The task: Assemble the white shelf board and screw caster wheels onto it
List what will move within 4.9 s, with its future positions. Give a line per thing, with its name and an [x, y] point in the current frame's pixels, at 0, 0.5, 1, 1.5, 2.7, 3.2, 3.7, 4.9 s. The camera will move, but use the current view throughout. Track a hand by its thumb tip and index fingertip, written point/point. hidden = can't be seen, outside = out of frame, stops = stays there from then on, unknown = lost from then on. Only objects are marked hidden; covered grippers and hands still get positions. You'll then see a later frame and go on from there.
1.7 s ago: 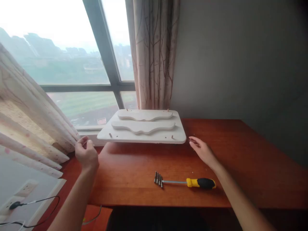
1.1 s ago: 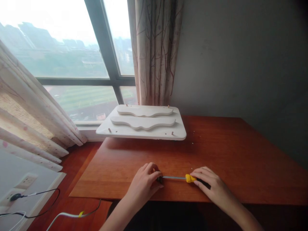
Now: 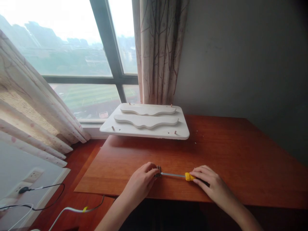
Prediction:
yellow and black screwdriver: [189, 176] [187, 177] [157, 159] [148, 152] [154, 155] [153, 154] [149, 151] [148, 150]
bunch of dark screws: [158, 172] [158, 173] [135, 156] [127, 151] stops
left hand: [154, 176]/[160, 175] [157, 176]/[161, 174] [134, 158]/[138, 157] [126, 152]/[128, 150] [119, 150]/[124, 150] [126, 154]/[126, 150] [127, 150]/[130, 149] [125, 151]/[128, 147]
right hand: [195, 178]/[188, 177] [194, 178]/[187, 177] [160, 160]/[156, 160] [151, 153]/[148, 152] [157, 156]/[154, 155] [156, 155]/[154, 155] [152, 152]/[150, 152] [160, 154]/[155, 148]

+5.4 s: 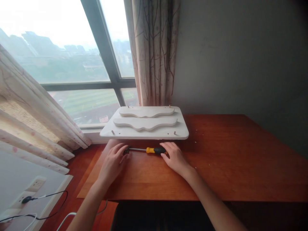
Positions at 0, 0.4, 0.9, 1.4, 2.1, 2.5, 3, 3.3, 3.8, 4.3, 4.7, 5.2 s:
left hand: [127, 154]/[129, 148] [166, 170]/[163, 184] [174, 174]/[170, 185] stops
right hand: [163, 154]/[159, 145] [173, 168]/[177, 183] [174, 170]/[177, 184] stops

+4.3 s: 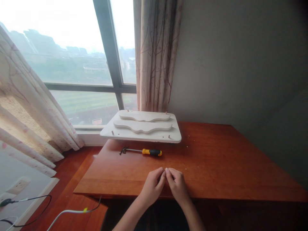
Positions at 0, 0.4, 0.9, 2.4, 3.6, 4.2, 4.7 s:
left hand: [166, 173]/[162, 182] [166, 173]/[162, 183] [166, 173]/[162, 183] [166, 173]/[162, 182] [166, 173]/[162, 183] [166, 173]/[162, 183] [142, 159]/[144, 158]
right hand: [166, 170]/[168, 182] [166, 170]/[168, 182] [167, 170]/[167, 182] [166, 170]/[168, 182] [167, 169]/[169, 181] [166, 169]/[168, 182] [158, 153]/[155, 151]

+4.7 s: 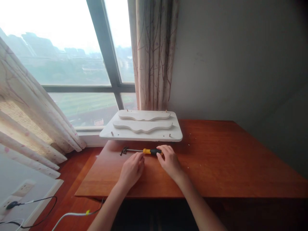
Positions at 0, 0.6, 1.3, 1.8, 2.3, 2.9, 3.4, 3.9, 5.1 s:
yellow and black screwdriver: [145, 151] [148, 156] [150, 158] [151, 159] [147, 160] [148, 160] [173, 169] [177, 176] [180, 178]
bunch of dark screws: [124, 151] [127, 154] [130, 156] [131, 155] [129, 154] [132, 154] [147, 170] [151, 180] [153, 180]
left hand: [142, 160]/[145, 158] [129, 158]/[132, 152] [129, 158]/[132, 156] [131, 158]/[132, 155] [128, 157]/[128, 151] [131, 155]/[133, 152] [144, 173]/[147, 173] [149, 184]/[153, 179] [151, 185]/[155, 180]
right hand: [159, 153]/[156, 150] [157, 158]/[150, 155] [158, 162]/[153, 157] [158, 164]/[154, 160] [153, 167]/[150, 162] [155, 167]/[151, 163] [182, 172]/[176, 169] [189, 179]/[181, 176] [191, 180]/[182, 177]

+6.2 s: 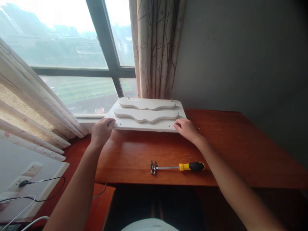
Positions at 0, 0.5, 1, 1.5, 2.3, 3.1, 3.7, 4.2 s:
white shelf board: [146, 115] [164, 126] [168, 131] [169, 135] stops
white wavy rail: [147, 104] [147, 104] [147, 104] [147, 104] [147, 104] [167, 117] [167, 114] [168, 107]
left hand: [115, 122]/[116, 124] [129, 138]/[130, 139] [131, 148]/[132, 147] [130, 153]/[131, 152] [132, 126]/[132, 126] [139, 122]/[138, 118] [140, 114]/[139, 113] [141, 107]/[140, 105]
right hand: [172, 125]/[172, 119] [200, 139]/[201, 144] [209, 148]/[209, 153] [212, 153]/[211, 157] [204, 124]/[204, 123] [196, 118]/[195, 115] [196, 116]/[192, 114] [196, 109]/[194, 108]

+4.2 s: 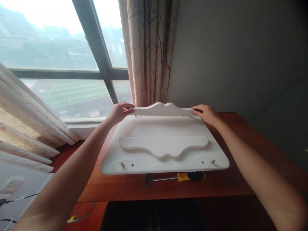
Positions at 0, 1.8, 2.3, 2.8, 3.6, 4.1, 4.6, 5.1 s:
white shelf board: [165, 142] [165, 142] [165, 142] [165, 142] [164, 141] [162, 132] stops
white wavy rail: [164, 145] [164, 145] [164, 145] [164, 145] [164, 145] [164, 145] [162, 134] [163, 129]
right hand: [193, 112]/[190, 110] [191, 113]/[188, 112] [190, 114]/[188, 114] [191, 115]/[188, 113] [212, 159]/[211, 162] [203, 145]/[203, 149] [199, 139]/[198, 136] [192, 129]/[191, 124]

